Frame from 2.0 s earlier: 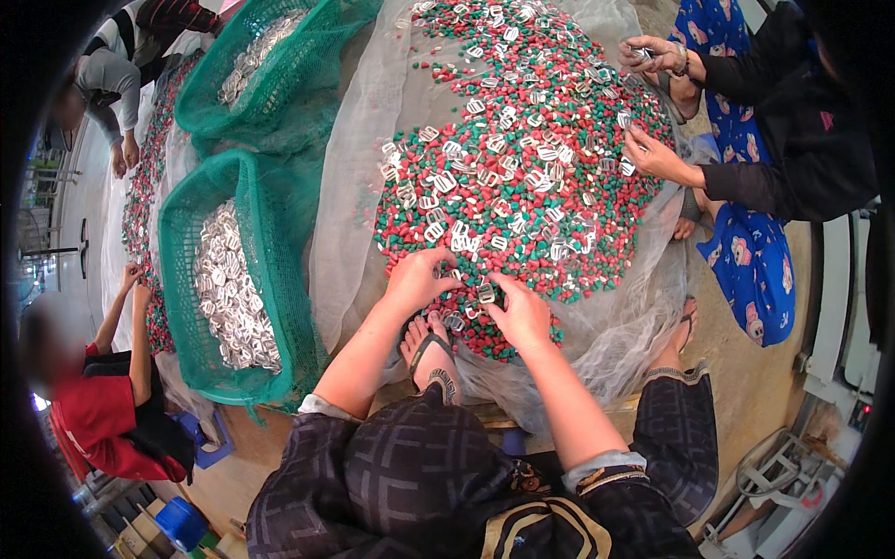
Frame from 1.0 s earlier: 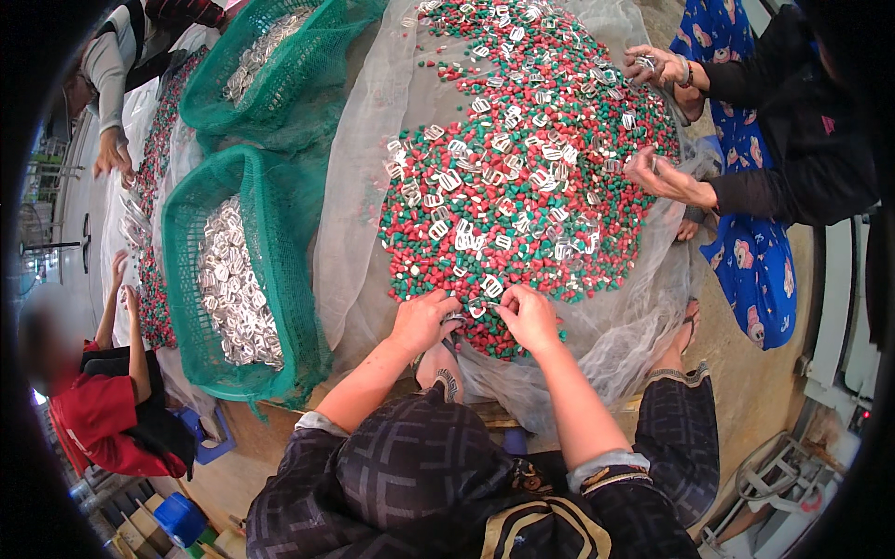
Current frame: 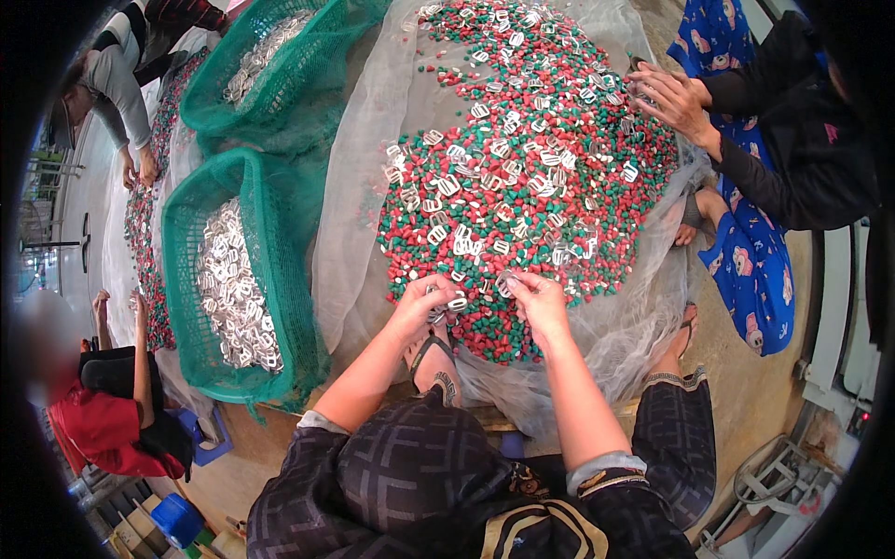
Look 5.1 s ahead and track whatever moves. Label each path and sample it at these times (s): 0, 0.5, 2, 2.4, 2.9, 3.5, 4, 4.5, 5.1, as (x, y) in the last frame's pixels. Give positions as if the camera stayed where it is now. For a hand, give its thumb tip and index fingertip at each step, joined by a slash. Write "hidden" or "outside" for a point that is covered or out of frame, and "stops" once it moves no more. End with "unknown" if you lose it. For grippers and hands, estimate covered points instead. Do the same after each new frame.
bunch of silver metal buckles: hidden hidden hidden hidden hidden (532, 303) (532, 314) (531, 325) (511, 295)
left hand: (453, 293)/(452, 297) (448, 276)/(456, 276) (501, 233)/(491, 206) (463, 217)/(459, 200) (441, 235)/(439, 224) (494, 270)/(513, 259) (489, 331)/(487, 321) (494, 280)/(492, 271) (513, 312)/(510, 282)
right hand: (508, 283)/(507, 278) (461, 313)/(461, 286) (543, 278)/(539, 274) (544, 287)/(541, 283) (539, 278)/(539, 275) (530, 270)/(514, 270) (539, 284)/(541, 295) (531, 284)/(509, 312) (552, 256)/(500, 263)

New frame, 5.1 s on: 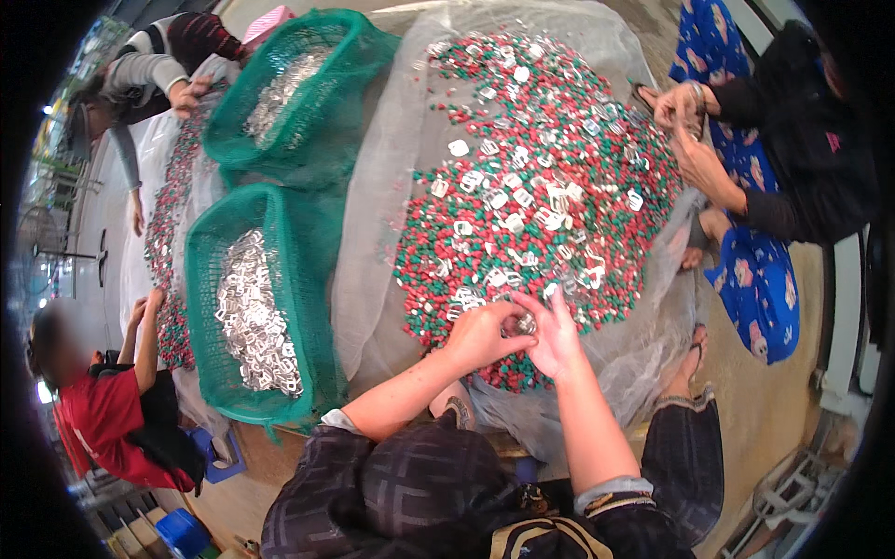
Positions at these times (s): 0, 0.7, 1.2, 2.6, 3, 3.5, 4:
bunch of silver metal buckles: (522, 324) (277, 86) hidden hidden hidden hidden hidden
left hand: (525, 342)/(522, 313) (306, 118)/(320, 115) (472, 273)/(468, 265) (489, 284)/(482, 280) (488, 290)/(483, 277) (482, 282)/(478, 269) (475, 272)/(469, 260)
right hand: (562, 287)/(513, 295) (573, 284)/(550, 282) (543, 308)/(547, 305) (554, 309)/(562, 306) (540, 308)/(544, 306) (518, 324)/(523, 321) (545, 348)/(554, 338)

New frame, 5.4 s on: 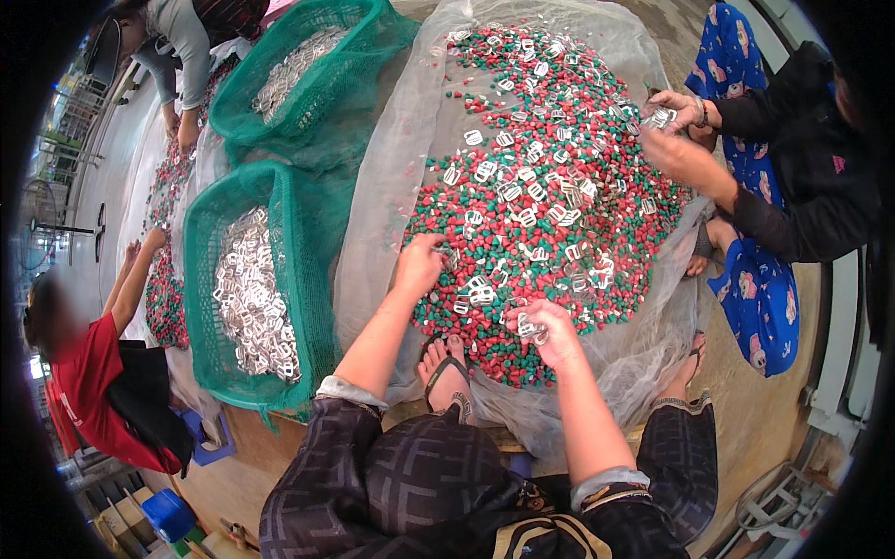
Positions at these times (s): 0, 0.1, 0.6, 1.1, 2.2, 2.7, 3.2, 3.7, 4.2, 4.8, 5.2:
bunch of silver metal buckles: (530, 327) (539, 325) (525, 319) (512, 315) hidden (543, 308) (508, 320) (518, 316) (521, 315) (525, 329) (520, 333)
left hand: (435, 253)/(444, 241) (455, 266)/(470, 257) (480, 294)/(477, 270) (457, 281)/(443, 274) (443, 284)/(440, 273) (410, 274)/(407, 283) (412, 312)/(405, 302) (468, 346)/(465, 333) (474, 338)/(466, 331) (486, 321)/(480, 313) (484, 322)/(482, 315)
right hand: (528, 313)/(529, 314) (544, 308)/(544, 308) (508, 322)/(514, 301) (511, 321)/(518, 305) (500, 304)/(504, 285) (543, 287)/(535, 288) (505, 329)/(508, 311) (521, 305)/(520, 304) (514, 298)/(513, 299) (509, 303)/(505, 315) (497, 325)/(499, 329)

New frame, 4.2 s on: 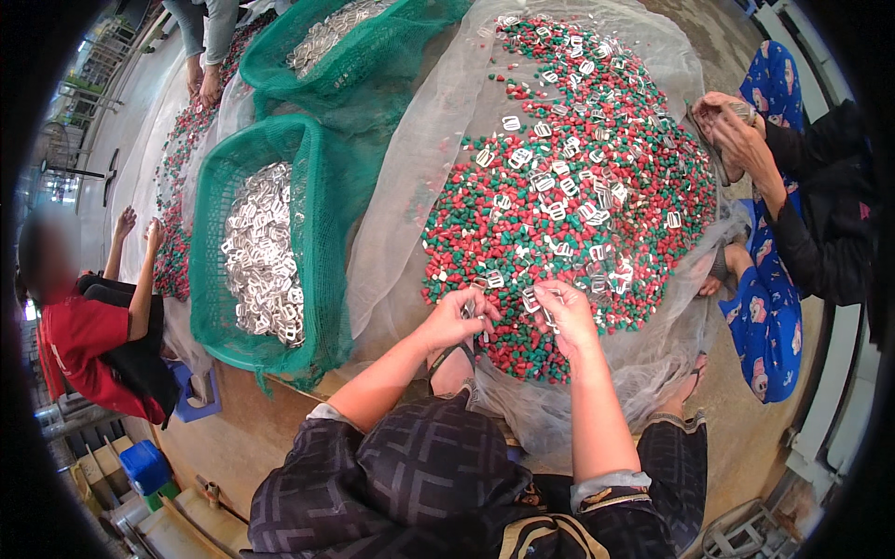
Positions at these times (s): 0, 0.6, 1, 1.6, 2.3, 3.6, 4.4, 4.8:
bunch of silver metal buckles: (540, 307) (542, 323) (537, 326) (531, 325) (529, 324) (535, 323) (532, 331) (531, 317)
left hand: (489, 324)/(482, 316) (506, 308)/(501, 299) (504, 310)/(502, 301) (497, 294)/(493, 287) (502, 294)/(510, 273) (509, 290)/(512, 280) (505, 291)/(501, 282) (506, 287)/(501, 279)
right hand: (536, 289)/(534, 290) (531, 293)/(524, 305) (516, 314)/(516, 318) (522, 293)/(511, 308) (518, 294)/(512, 301) (525, 287)/(517, 292) (524, 289)/(519, 298) (526, 291)/(520, 302)

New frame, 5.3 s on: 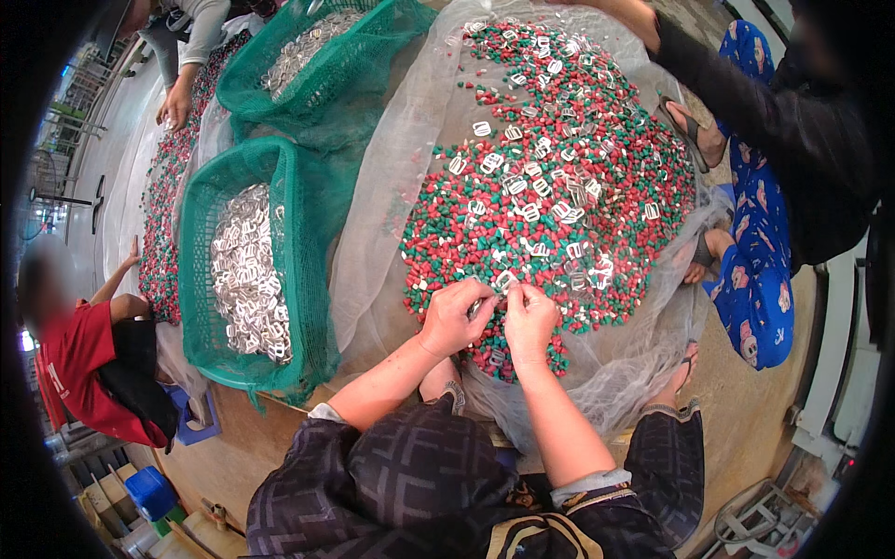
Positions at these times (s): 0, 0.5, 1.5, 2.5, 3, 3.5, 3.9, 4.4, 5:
bunch of silver metal buckles: (489, 304) (469, 290) (271, 247) hidden hidden hidden hidden hidden hidden
bunch of silver metal buckles: hidden hidden hidden hidden (518, 326) (528, 318) (535, 312) (544, 304) (568, 313)
left hand: (492, 299)/(488, 293) (459, 268)/(483, 266) (252, 239)/(261, 226) (456, 284)/(461, 273) (510, 320)/(529, 306) (515, 250)/(509, 224) (513, 320)/(537, 296) (483, 288)/(497, 269) (493, 274)/(490, 270)
right hand: (518, 285)/(508, 299) (512, 287)/(507, 276) (556, 279)/(550, 275) (504, 346)/(507, 341) (537, 299)/(516, 307) (568, 304)/(563, 308) (563, 304)/(558, 310) (536, 304)/(542, 297) (570, 296)/(571, 305)

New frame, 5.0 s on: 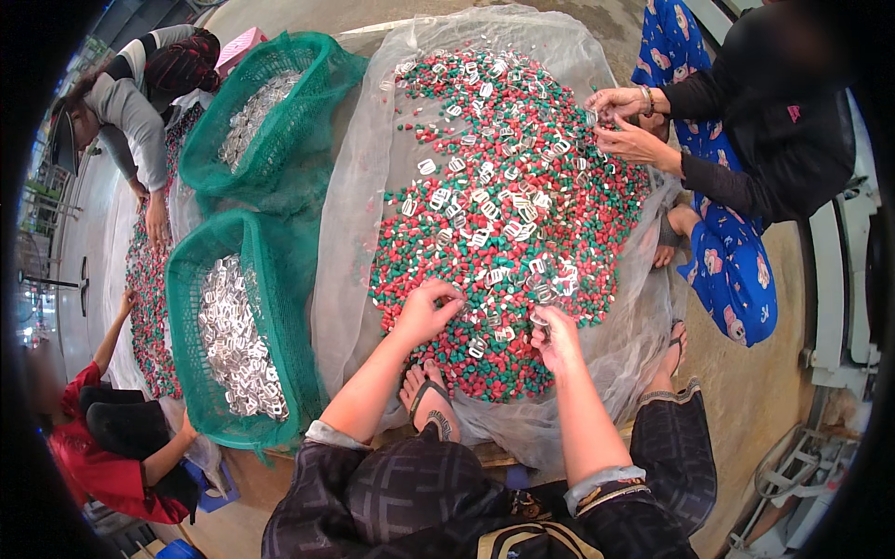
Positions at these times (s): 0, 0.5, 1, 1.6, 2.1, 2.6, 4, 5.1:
bunch of silver metal buckles: (540, 324) (535, 328) (526, 335) (516, 343) (523, 340) (520, 339) (515, 347) (553, 324)
left hand: (459, 302)/(457, 299) (491, 321)/(492, 310) (429, 312)/(419, 305) (445, 328)/(439, 316) (475, 352)/(479, 335) (477, 324)/(475, 318) (486, 336)/(478, 333) (410, 215)/(399, 203)
right hand: (538, 308)/(541, 316) (535, 317)/(532, 308) (498, 338)/(512, 334) (509, 318)/(504, 323) (534, 310)/(507, 324) (541, 304)/(501, 315) (498, 327)/(497, 330) (561, 300)/(554, 303)

